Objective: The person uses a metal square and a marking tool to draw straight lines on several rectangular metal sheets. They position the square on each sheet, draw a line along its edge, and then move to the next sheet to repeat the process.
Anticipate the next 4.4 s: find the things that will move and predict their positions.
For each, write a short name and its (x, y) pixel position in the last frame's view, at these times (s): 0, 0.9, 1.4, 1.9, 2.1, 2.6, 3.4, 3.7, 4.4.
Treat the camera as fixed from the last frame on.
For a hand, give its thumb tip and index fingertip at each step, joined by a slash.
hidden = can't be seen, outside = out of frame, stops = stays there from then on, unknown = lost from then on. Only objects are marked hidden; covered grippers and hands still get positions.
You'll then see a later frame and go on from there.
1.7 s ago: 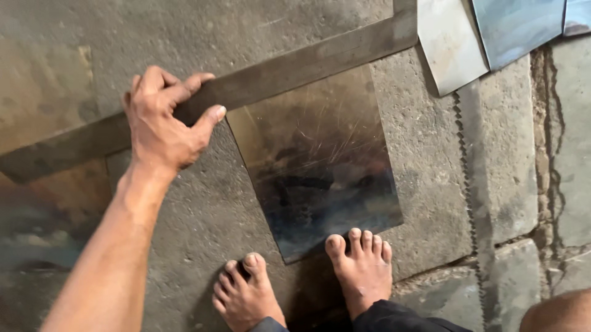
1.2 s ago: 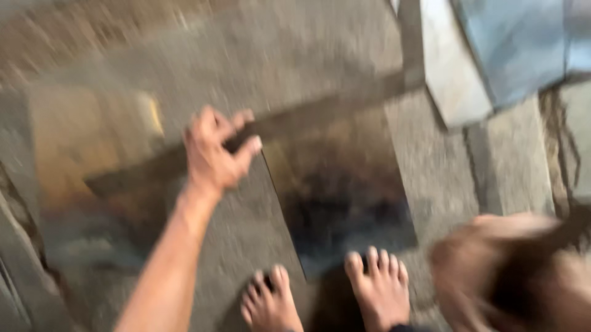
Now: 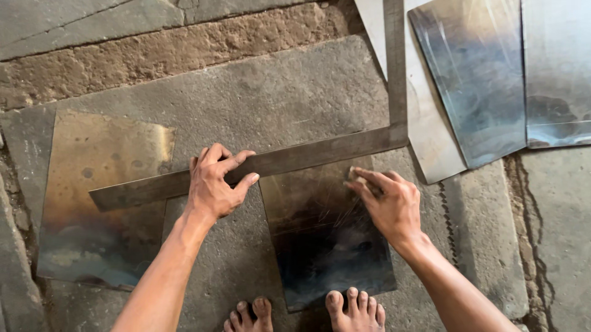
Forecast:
L-shaped metal square: (305, 156) (303, 160) (241, 172) (247, 170) (250, 172) (248, 173) (251, 173) stops
small flat marking tool: (354, 175) (287, 177) (297, 147) (315, 189) (301, 181) (301, 181) (286, 184) (290, 181) (281, 186)
left hand: (256, 180)/(253, 156) (251, 181)/(245, 157) (196, 194)/(191, 170) (197, 194)/(191, 171) (198, 196)/(192, 172) stops
right hand: (354, 185)/(359, 169) (285, 204)/(299, 157) (293, 172)/(308, 142) (311, 195)/(317, 169) (302, 190)/(307, 176) (302, 191)/(306, 176) (288, 195)/(291, 179) (292, 191)/(304, 187) (285, 194)/(287, 178)

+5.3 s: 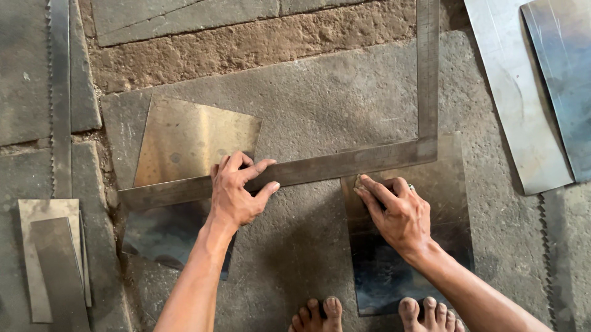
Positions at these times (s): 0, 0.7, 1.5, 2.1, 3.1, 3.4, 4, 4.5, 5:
L-shaped metal square: (332, 166) (330, 164) (394, 204) (393, 206) (403, 207) (403, 205) (403, 203) (328, 227) (336, 227)
scratched gold and blue metal sheet: (406, 227) (406, 223) (380, 158) stops
small flat marking tool: (359, 184) (368, 268) (393, 286) (458, 243) (471, 283) (433, 219) (402, 211) (375, 204) (377, 203)
left hand: (276, 188)/(274, 164) (274, 185)/(269, 160) (353, 229)/(343, 207) (350, 231)/(340, 210) (355, 231)/(354, 202) (354, 232)/(353, 203) (354, 228)/(353, 201) (276, 252)/(272, 226) (326, 242)/(339, 208)
right hand: (362, 193)/(366, 176) (374, 319)/(370, 245) (397, 298)/(387, 264) (449, 251)/(453, 231) (447, 290)/(439, 277) (432, 231)/(437, 215) (406, 282)/(421, 273) (372, 228)/(385, 199) (374, 225)/(386, 195)

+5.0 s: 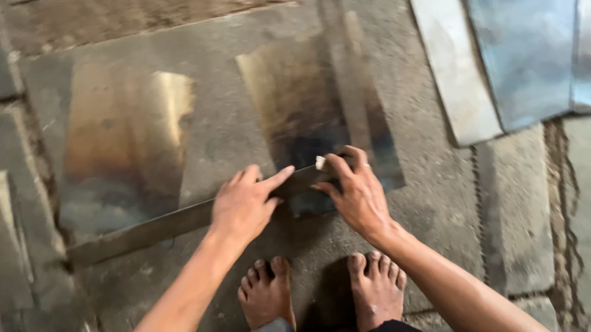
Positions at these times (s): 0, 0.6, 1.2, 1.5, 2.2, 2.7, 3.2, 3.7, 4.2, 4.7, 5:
L-shaped metal square: (282, 189) (288, 184) (291, 183) (290, 184) (292, 183) (292, 185) (291, 181) (213, 101) (317, 145) (310, 142) (305, 141)
scratched gold and blue metal sheet: (319, 118) (319, 118) (319, 118) (319, 118) (319, 118) (319, 118) (319, 118) (352, 101) (353, 94) stops
small flat marking tool: (320, 163) (331, 193) (334, 192) (319, 198) (313, 198) (309, 199) (309, 204) (375, 178) (439, 252) (427, 278) (420, 291)
left hand: (273, 206)/(285, 172) (282, 202)/(287, 168) (282, 199)/(288, 166) (282, 199)/(288, 164) (283, 198)/(291, 163) (284, 199)/(289, 165) (283, 197)/(285, 163) (228, 48)/(216, 40) (275, 112)/(263, 138) (231, 76)/(252, 54) (232, 80)/(255, 58)
right hand: (318, 185)/(328, 155) (334, 203)/(335, 187) (339, 204)/(348, 194) (322, 213)/(324, 200) (317, 255)/(324, 245) (312, 209)/(313, 195) (301, 240)/(320, 211) (351, 204)/(376, 182) (383, 240)/(396, 222) (350, 252)/(359, 244) (349, 264)/(359, 248)

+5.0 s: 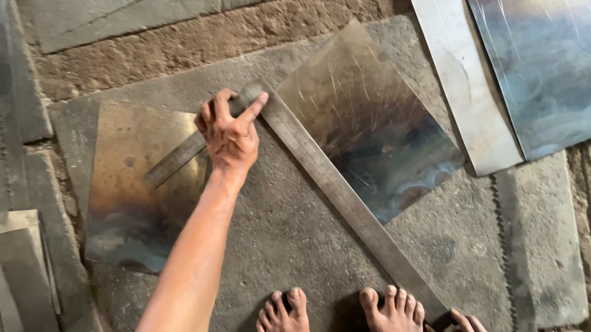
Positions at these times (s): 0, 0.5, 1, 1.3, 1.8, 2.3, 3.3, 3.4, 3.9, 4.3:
small flat marking tool: (441, 323) (445, 326) (410, 243) (388, 192) hidden hidden hidden (450, 324) (452, 319) (449, 256)
left hand: (247, 113)/(269, 92) (248, 110)/(269, 90) (243, 106)/(268, 86) (277, 120)/(268, 90) (274, 136)/(257, 100) (272, 114)/(267, 92) (250, 104)/(273, 80) (253, 105)/(275, 82) (252, 103)/(274, 78) (298, 137)/(266, 86)
right hand: (365, 291)/(375, 275) (368, 300)/(365, 276) (403, 254)/(411, 243) (389, 205)/(385, 189) (307, 117)/(271, 70) (450, 286)/(456, 262) (371, 267)/(390, 263) (375, 274)/(400, 265) (388, 273)/(409, 268) (419, 234)/(424, 214)

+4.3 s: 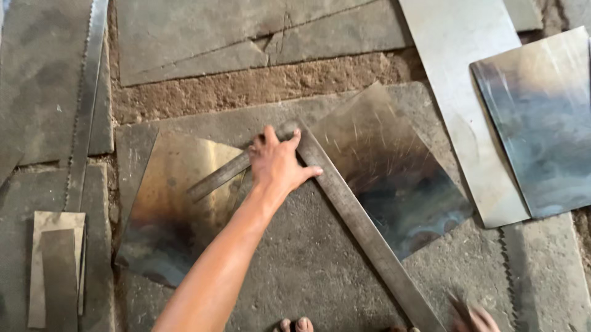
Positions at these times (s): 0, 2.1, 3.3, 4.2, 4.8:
L-shaped metal square: (340, 197) (354, 195) (357, 197) (358, 196) (354, 202)
small flat marking tool: (459, 307) hidden outside (440, 241) (418, 146)
left hand: (320, 175)/(297, 129) (286, 142)/(302, 122) (302, 140)/(303, 122) (323, 163)/(299, 140) (277, 148)/(281, 105)
right hand: (429, 280)/(435, 261) (383, 298)/(394, 300) outside/(477, 331) (399, 212)/(361, 172) (394, 173)/(429, 134)

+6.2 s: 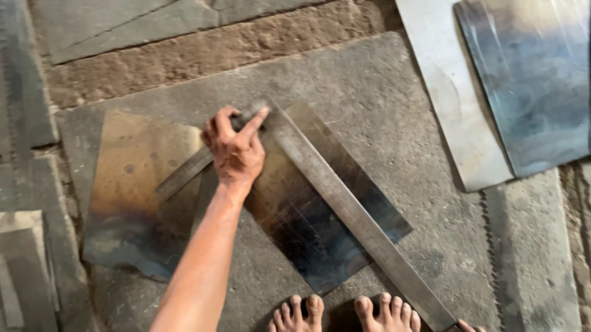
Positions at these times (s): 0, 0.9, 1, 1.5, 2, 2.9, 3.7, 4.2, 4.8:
L-shaped metal square: (328, 184) (327, 186) (329, 184) (323, 178) (327, 183) (338, 175) (333, 176) (343, 178) (338, 175)
small flat marking tool: hidden hidden hidden (336, 146) hidden hidden (460, 325) hidden hidden
left hand: (254, 124)/(269, 104) (254, 124)/(268, 105) (253, 124)/(267, 105) (292, 145)/(263, 103) (302, 156)/(263, 108) (265, 113)/(275, 93) (261, 119)/(276, 100) (287, 119)/(278, 97) (288, 131)/(271, 100)
right hand: (359, 294)/(375, 284) (389, 282)/(398, 275) (403, 276)/(409, 267) (344, 168)/(338, 133) (424, 265)/(388, 219) (373, 273)/(383, 275) (443, 314)/(472, 302) (465, 291)/(482, 274) (327, 131)/(297, 86)

